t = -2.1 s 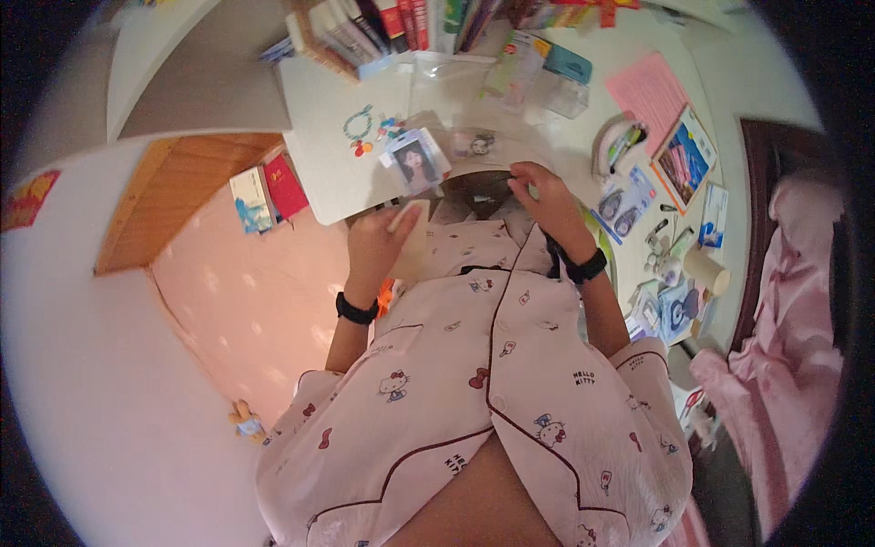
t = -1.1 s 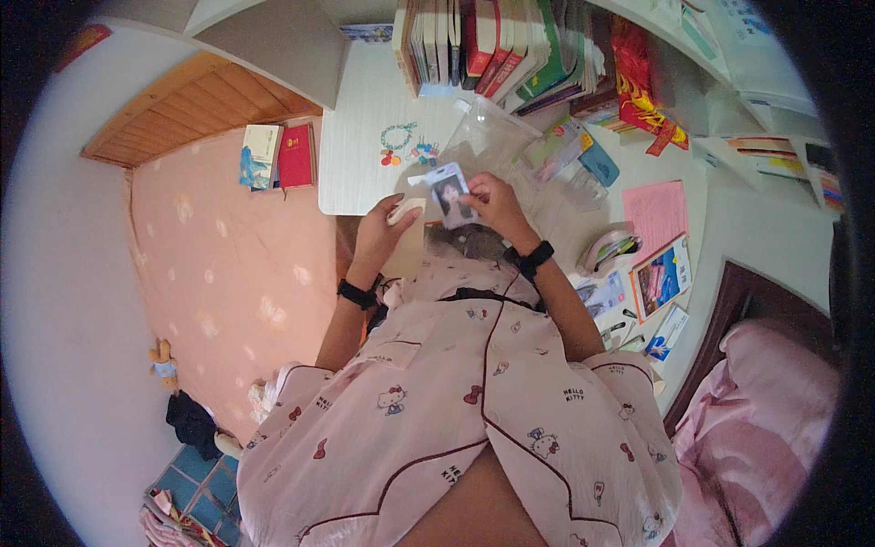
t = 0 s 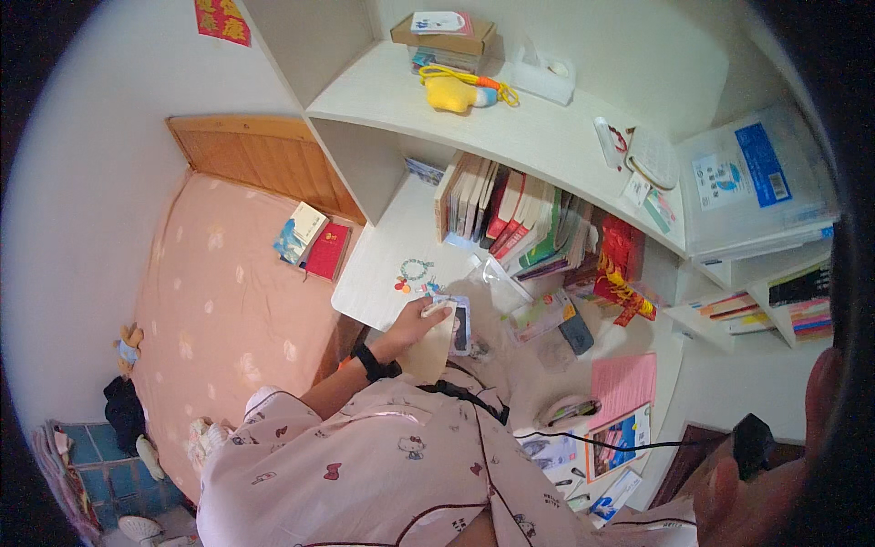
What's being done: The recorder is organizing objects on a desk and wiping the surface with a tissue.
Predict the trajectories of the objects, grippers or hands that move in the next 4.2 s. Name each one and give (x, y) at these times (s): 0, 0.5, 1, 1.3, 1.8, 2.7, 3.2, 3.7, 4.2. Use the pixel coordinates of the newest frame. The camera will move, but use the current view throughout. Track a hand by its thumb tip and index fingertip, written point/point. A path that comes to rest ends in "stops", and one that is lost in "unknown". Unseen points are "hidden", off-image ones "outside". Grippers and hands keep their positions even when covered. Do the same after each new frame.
beige folded tissue: (429, 345) (419, 324) (437, 327) (450, 319) (470, 347) (469, 363) (472, 367) stops
photo card holder: (458, 325) (444, 301) (461, 306) (477, 297) (515, 319) (656, 242) (662, 248) (668, 249) (691, 274)
left hand: (448, 306)/(447, 304) (434, 285)/(430, 284) (454, 288)/(453, 285) (466, 282)/(465, 271) (484, 331)/(491, 301) (483, 347)/(495, 322) (487, 350)/(498, 327) (486, 347)/(497, 327) (487, 356)/(498, 336)

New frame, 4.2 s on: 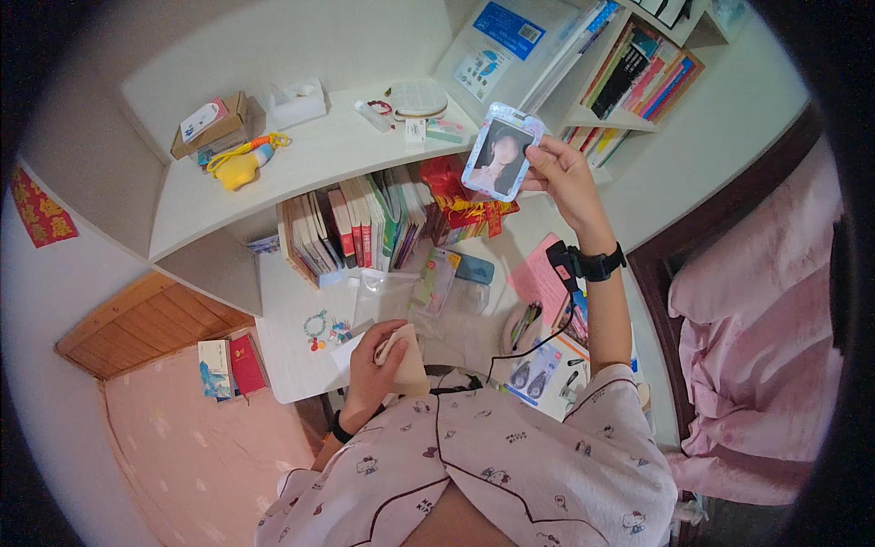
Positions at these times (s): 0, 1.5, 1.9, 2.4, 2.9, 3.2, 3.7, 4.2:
beige folded tissue: (406, 360) (354, 396) (295, 360) (307, 305) (307, 359) (319, 384) (331, 392) (322, 379)
photo card holder: (502, 153) (351, 349) (267, 318) (274, 278) (273, 287) stops
left hand: (405, 339)/(401, 319) (348, 374)/(342, 368) (272, 333)/(276, 334) (276, 289)/(275, 292) (284, 334)/(288, 336) (307, 360)/(306, 359) (319, 368)/(318, 366) (305, 358)/(307, 356)
right hand: (528, 147)/(514, 138) (413, 277)/(406, 249) (436, 295)/(428, 282) (493, 315)/(487, 308) (494, 323)/(489, 314) (468, 337)/(471, 320) (416, 359)/(411, 321) (453, 324)/(435, 282)

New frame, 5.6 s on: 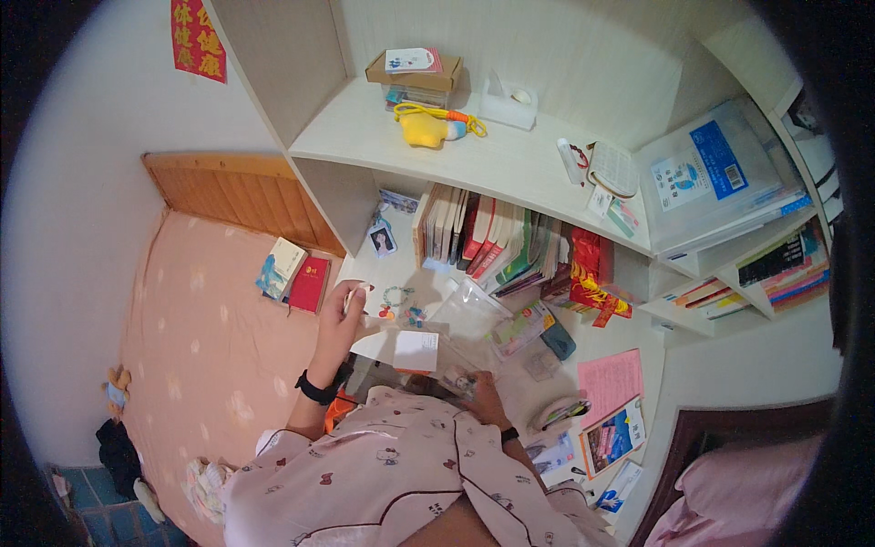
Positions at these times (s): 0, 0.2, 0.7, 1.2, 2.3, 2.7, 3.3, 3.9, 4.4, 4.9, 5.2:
beige folded tissue: (358, 313) (367, 320) (356, 304) (355, 304) (376, 315) (391, 325) (397, 328) (399, 325) (416, 326) (493, 411) (500, 429)
yellow star plush keychain: (424, 130) (424, 130) (424, 130) (424, 130) (578, 273) (627, 340) (643, 363) (645, 362) outside (522, 511) (530, 488)
left hand: (360, 288)/(366, 288) (369, 297)/(375, 298) (377, 296)/(374, 291) (367, 303)/(369, 292) (389, 320)/(395, 311) (404, 332)/(411, 325) (413, 336)/(417, 328) (412, 331)/(416, 326) (432, 337)/(436, 331) (503, 419)/(505, 414) (509, 436)/(513, 431)
right hand: (456, 398)/(471, 371) (456, 394)/(471, 364) (487, 384)/(492, 348) (469, 148)/(455, 123) (617, 301)/(622, 262) (661, 362)/(674, 330) (676, 383)/(694, 355) (676, 400)/(696, 374) outside (516, 519)/(518, 519) (527, 499)/(530, 500)

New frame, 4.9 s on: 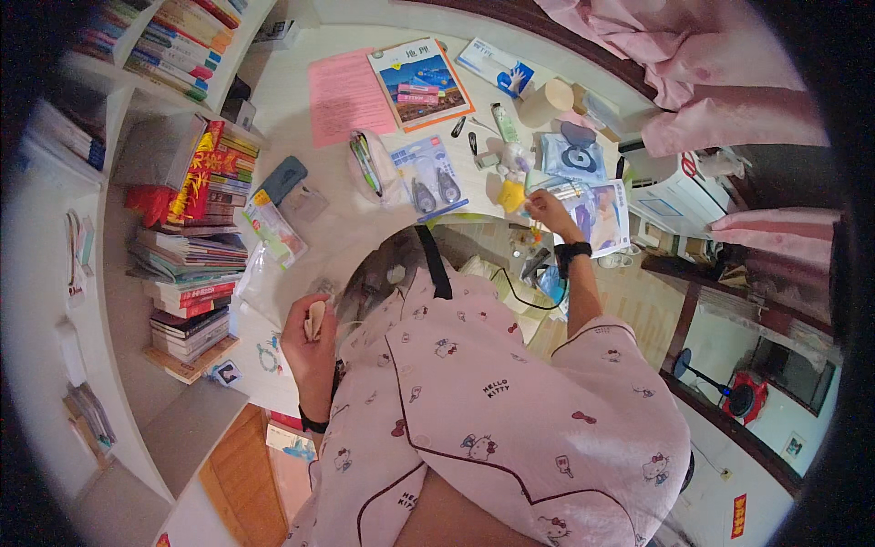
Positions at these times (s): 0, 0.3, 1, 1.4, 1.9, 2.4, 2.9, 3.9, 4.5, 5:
beige folded tissue: (314, 320) (339, 305) (343, 305) (324, 308) (299, 357) (260, 332) (289, 248) (251, 293) (255, 301) (257, 300)
yellow star plush keychain: (511, 196) (481, 185) (486, 180) (481, 189) stops
left hand: (325, 304)/(322, 298) (350, 290)/(346, 283) (355, 296)/(351, 286) (344, 305)/(321, 288) (315, 356)/(288, 339) (290, 403)/(281, 400) (289, 359)/(280, 355) (123, 474)/(108, 483) (100, 444)/(84, 448) (97, 428)/(89, 443)
right hand: (524, 201)/(526, 196) (498, 184)/(502, 180) (508, 194)/(511, 183) (435, 220)/(431, 204) (329, 348)/(310, 335) (273, 294)/(278, 282) (318, 226)/(330, 217) (275, 262)/(277, 252) stops

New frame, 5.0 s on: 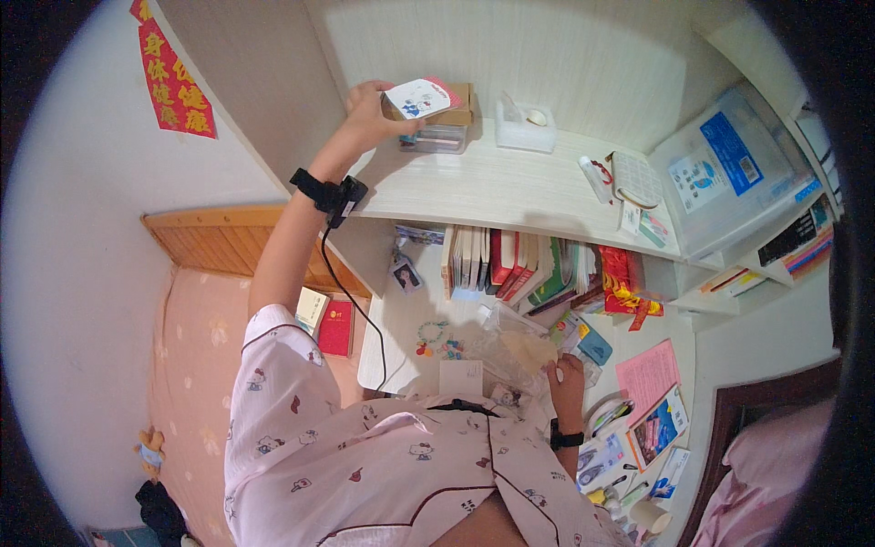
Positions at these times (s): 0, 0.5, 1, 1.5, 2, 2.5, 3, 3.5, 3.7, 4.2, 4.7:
beige folded tissue: (528, 351) (527, 356) (482, 361) (473, 366) (473, 366) (473, 366) (473, 366) (473, 366) (473, 366) hidden hidden
Hello Kitty notepad with red dotted border: (421, 97) (424, 107) (423, 117) (436, 141) (530, 286) (540, 325) (572, 418) (612, 469) (635, 484) (641, 521) outside
left hand: (422, 120)/(388, 85) (421, 134)/(395, 81) (417, 147)/(402, 91) (424, 179)/(422, 124) (490, 271)/(537, 296) (511, 309)/(545, 329) (534, 433)/(570, 393) (573, 483)/(618, 456) (601, 492)/(635, 474) (651, 496)/(657, 494) (604, 527)/(609, 533)
right hand: (550, 362)/(555, 363) (550, 365)/(556, 364) (505, 360)/(508, 366) (490, 356)/(502, 344) (516, 348)/(589, 290) (523, 366)/(578, 327) (555, 431)/(598, 401) (588, 483)/(639, 452) (612, 501)/(657, 465) (635, 542)/(644, 506) outside

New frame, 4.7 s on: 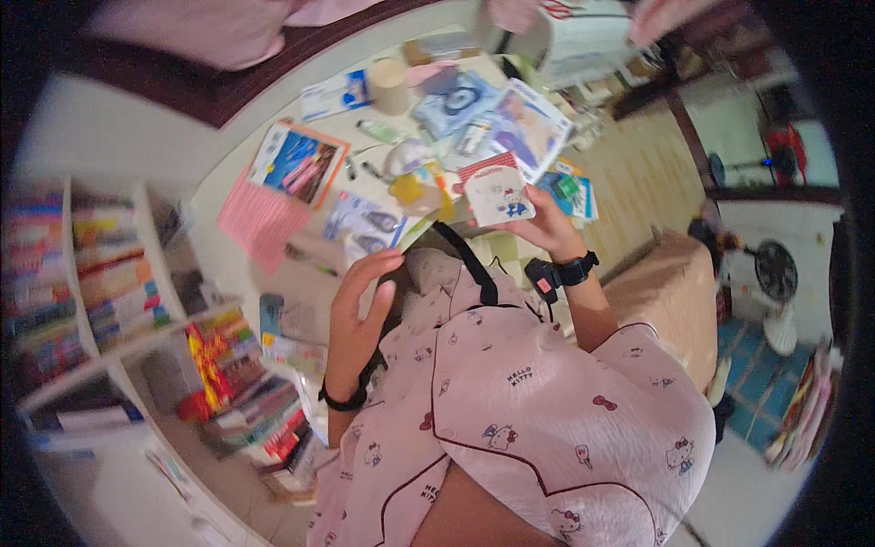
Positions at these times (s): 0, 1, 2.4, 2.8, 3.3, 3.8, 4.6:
Hello Kitty notepad with red dotted border: (496, 190) (555, 118) (509, 93) (515, 103) (519, 104) (512, 114) (557, 112)
Hello Kitty notepad with red striped border: hidden hidden hidden (463, 44) (520, 67) (489, 67) (430, 109)
left hand: (398, 287)/(404, 263) (544, 145)/(551, 85) (495, 94)/(488, 86) (498, 92)/(475, 61) (512, 121)/(511, 87) (481, 91)/(480, 86) (410, 99)/(405, 111)
right hand: (529, 183)/(489, 175) (561, 129)/(535, 84) (510, 129)/(542, 71) (531, 114)/(529, 114) (516, 122)/(528, 108) (518, 123)/(530, 114) (588, 108)/(575, 109)

